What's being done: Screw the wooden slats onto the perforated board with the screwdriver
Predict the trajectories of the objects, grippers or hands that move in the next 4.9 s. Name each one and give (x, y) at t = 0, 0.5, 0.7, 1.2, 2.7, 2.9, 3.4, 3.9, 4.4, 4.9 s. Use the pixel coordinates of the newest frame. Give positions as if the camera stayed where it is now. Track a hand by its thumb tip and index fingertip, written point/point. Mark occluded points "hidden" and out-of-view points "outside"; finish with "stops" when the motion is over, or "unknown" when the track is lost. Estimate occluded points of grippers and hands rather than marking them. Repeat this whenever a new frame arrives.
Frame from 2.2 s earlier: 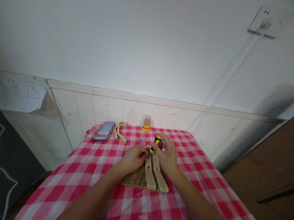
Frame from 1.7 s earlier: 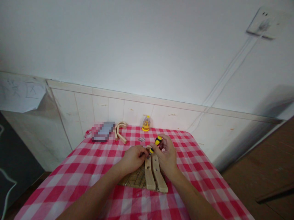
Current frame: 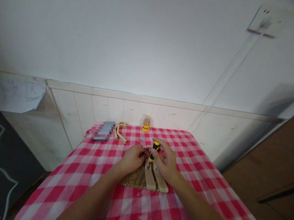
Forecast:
yellow and black screwdriver: (154, 152) (154, 151) (155, 150) (156, 145) (155, 145) (157, 146) (155, 152) stops
right hand: (153, 149)/(153, 139) (153, 147)/(154, 139) (155, 145)/(156, 137) (156, 142)/(157, 134) (154, 143)/(156, 135) (157, 143)/(159, 135) (154, 148)/(155, 139) (153, 149)/(153, 138) (152, 147)/(155, 140) (152, 147)/(156, 140)

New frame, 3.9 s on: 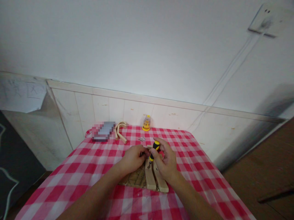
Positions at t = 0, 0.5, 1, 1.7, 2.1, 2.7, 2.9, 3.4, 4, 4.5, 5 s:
yellow and black screwdriver: (154, 152) (154, 152) (156, 151) (157, 145) (155, 144) (155, 144) (155, 144) (155, 144) (157, 146) (155, 150) (154, 151)
right hand: (153, 149)/(153, 138) (153, 147)/(155, 140) (152, 147)/(156, 140) (156, 142)/(159, 134) (155, 142)/(156, 132) (154, 143)/(155, 134) (153, 143)/(156, 134) (154, 143)/(156, 135) (156, 144)/(159, 135) (154, 147)/(156, 138) (155, 149)/(154, 138)

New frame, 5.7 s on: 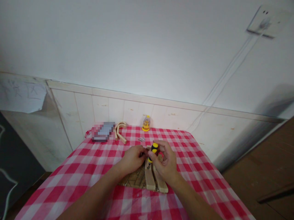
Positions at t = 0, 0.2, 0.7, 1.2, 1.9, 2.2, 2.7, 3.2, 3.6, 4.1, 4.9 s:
yellow and black screwdriver: (153, 153) (153, 152) (154, 151) (157, 145) (156, 145) (156, 145) (154, 145) (154, 145) (154, 146) (155, 146) (154, 152)
right hand: (151, 151)/(153, 142) (151, 150)/(154, 143) (152, 149)/(156, 143) (156, 142)/(160, 135) (157, 142)/(158, 133) (156, 142)/(157, 134) (154, 143)/(154, 133) (153, 143)/(153, 134) (153, 144)/(153, 135) (154, 144)/(155, 135) (154, 150)/(154, 139)

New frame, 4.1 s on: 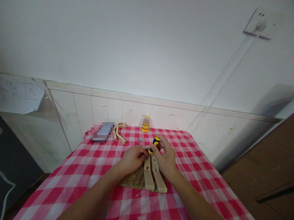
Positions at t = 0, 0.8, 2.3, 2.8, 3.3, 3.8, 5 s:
yellow and black screwdriver: (154, 146) (154, 153) (155, 151) (155, 145) (153, 145) (154, 146) (155, 152)
right hand: (153, 144)/(154, 135) (153, 150)/(154, 139) (153, 148)/(156, 141) (155, 143)/(157, 134) (154, 143)/(153, 133) (153, 143)/(155, 135) (155, 147)/(156, 139)

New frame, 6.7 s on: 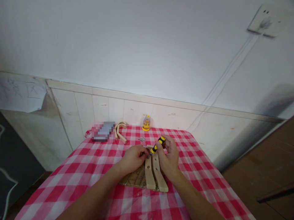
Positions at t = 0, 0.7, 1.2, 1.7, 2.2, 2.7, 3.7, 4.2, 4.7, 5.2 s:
yellow and black screwdriver: (158, 145) (156, 145) (155, 144) (154, 144) (154, 145) (154, 145) (155, 151) stops
right hand: (158, 142)/(161, 136) (157, 142)/(159, 134) (157, 143)/(157, 132) (155, 143)/(153, 134) (153, 143)/(156, 136) (153, 143)/(158, 137) (154, 148)/(158, 141) (155, 149)/(155, 139) (153, 148)/(157, 142) (155, 146)/(159, 141)

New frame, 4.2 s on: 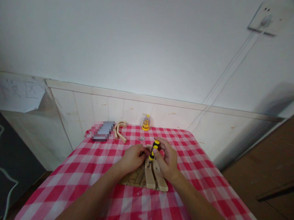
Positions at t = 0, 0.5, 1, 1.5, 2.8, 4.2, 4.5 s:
yellow and black screwdriver: (154, 150) (155, 151) (156, 150) (156, 144) (154, 145) (155, 150) (154, 151)
right hand: (155, 148)/(155, 138) (153, 147)/(157, 141) (155, 145)/(159, 141) (157, 142)/(159, 135) (154, 142)/(155, 133) (155, 146)/(157, 139) (154, 147)/(155, 139)

